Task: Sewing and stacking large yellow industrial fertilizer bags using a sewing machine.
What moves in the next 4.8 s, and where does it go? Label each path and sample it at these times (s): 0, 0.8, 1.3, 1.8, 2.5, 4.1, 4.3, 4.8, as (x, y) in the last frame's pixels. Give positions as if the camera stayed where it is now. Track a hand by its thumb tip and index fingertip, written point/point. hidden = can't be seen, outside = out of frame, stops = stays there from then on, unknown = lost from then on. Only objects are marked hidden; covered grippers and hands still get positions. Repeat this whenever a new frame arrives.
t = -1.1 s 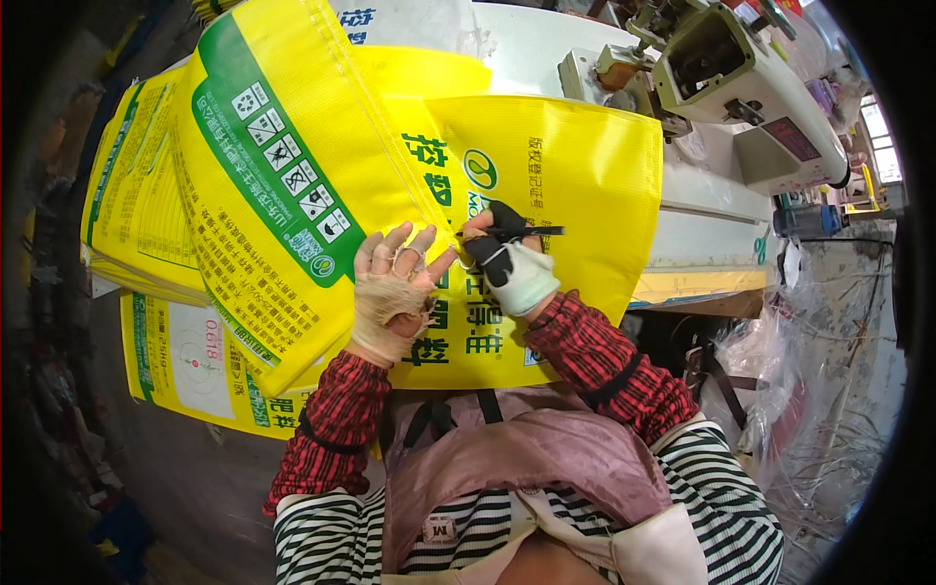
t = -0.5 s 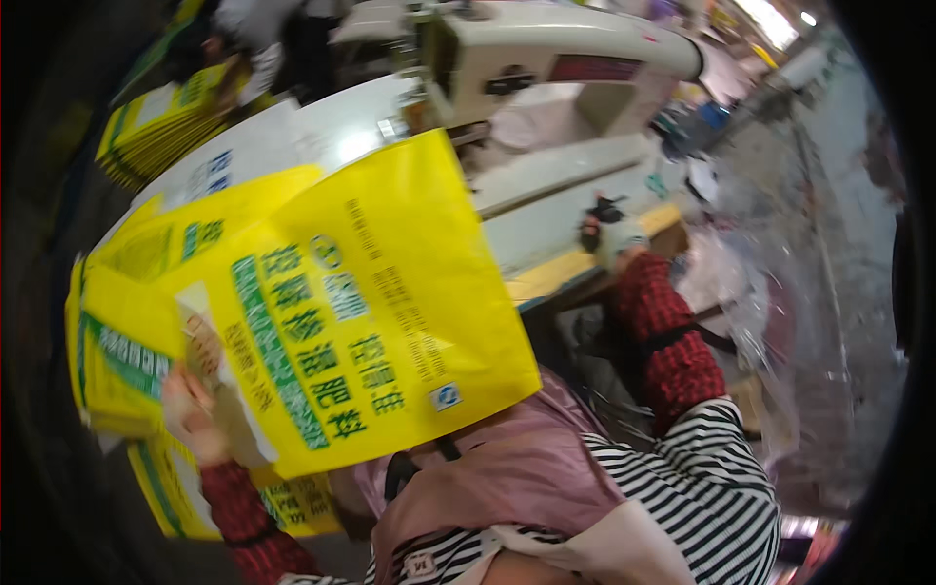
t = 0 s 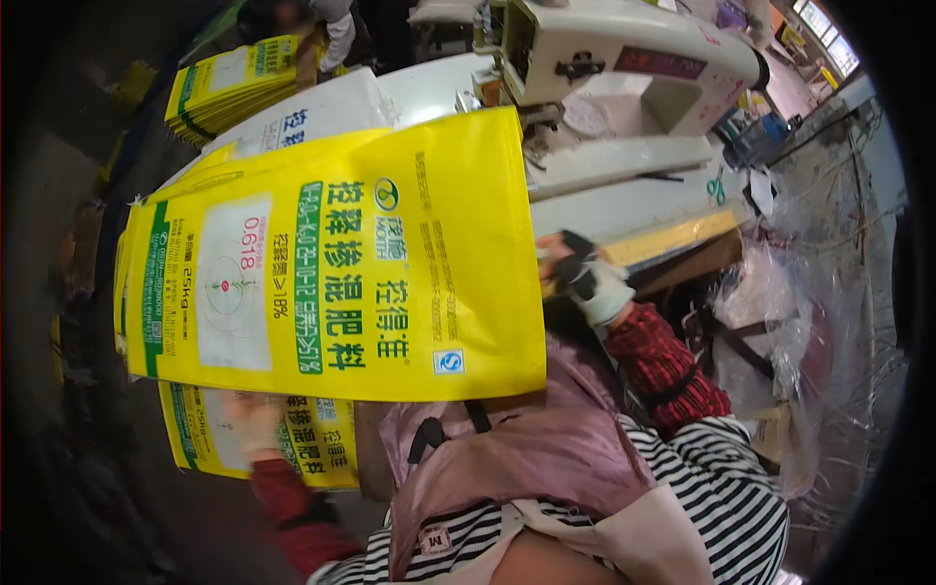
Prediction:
yellow fertilizer bag with sewn edge: (336, 266) (304, 319) (266, 311) (281, 396) (284, 354) (288, 346) stops
yellow fertilizer bag with clear liner: (285, 156) (285, 156) (285, 156) (285, 156) (285, 156) (323, 171) (311, 179) (281, 202)
left hand: (224, 381)/(244, 359) (375, 427)/(381, 403) (376, 436)/(377, 428) (391, 488)/(392, 488) (337, 408)/(334, 416) (436, 192)/(430, 192) (430, 236)/(414, 219) (354, 281)/(349, 249)
right hand: (553, 251)/(549, 252) (421, 194)/(431, 176) (457, 264)/(465, 250) (399, 358)/(407, 362) (425, 317)/(434, 317) (460, 181)/(464, 185) (476, 168)/(474, 176) (534, 125)/(518, 122)

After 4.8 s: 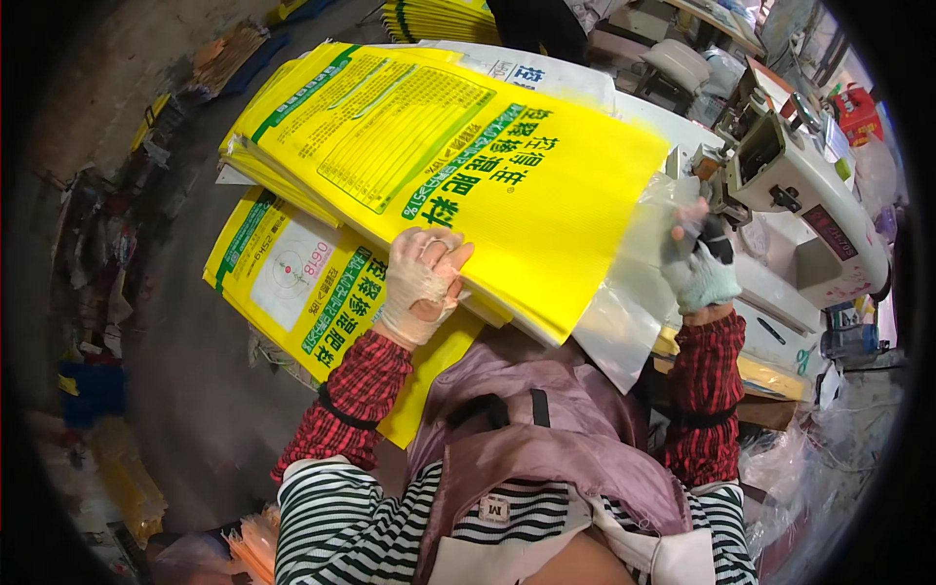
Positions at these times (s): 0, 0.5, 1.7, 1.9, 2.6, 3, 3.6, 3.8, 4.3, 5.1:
yellow fertilizer bag with clear liner: (456, 168) (483, 141) (448, 165) (440, 162) (799, 249) (848, 411) hidden hidden outside outside
left hand: (456, 274)/(470, 240) (343, 89)/(352, 78) (407, 265)/(428, 261) (434, 289)/(445, 279) (562, 274)/(590, 259) (711, 317)/(757, 299) outside outside (690, 575)/(682, 573) outside
right hand: (710, 217)/(698, 206) (653, 272)/(638, 277) (520, 308)/(531, 298) (499, 301)/(516, 297) (671, 475)/(685, 460) (759, 485)/(768, 471) outside outside/(651, 582) outside outside

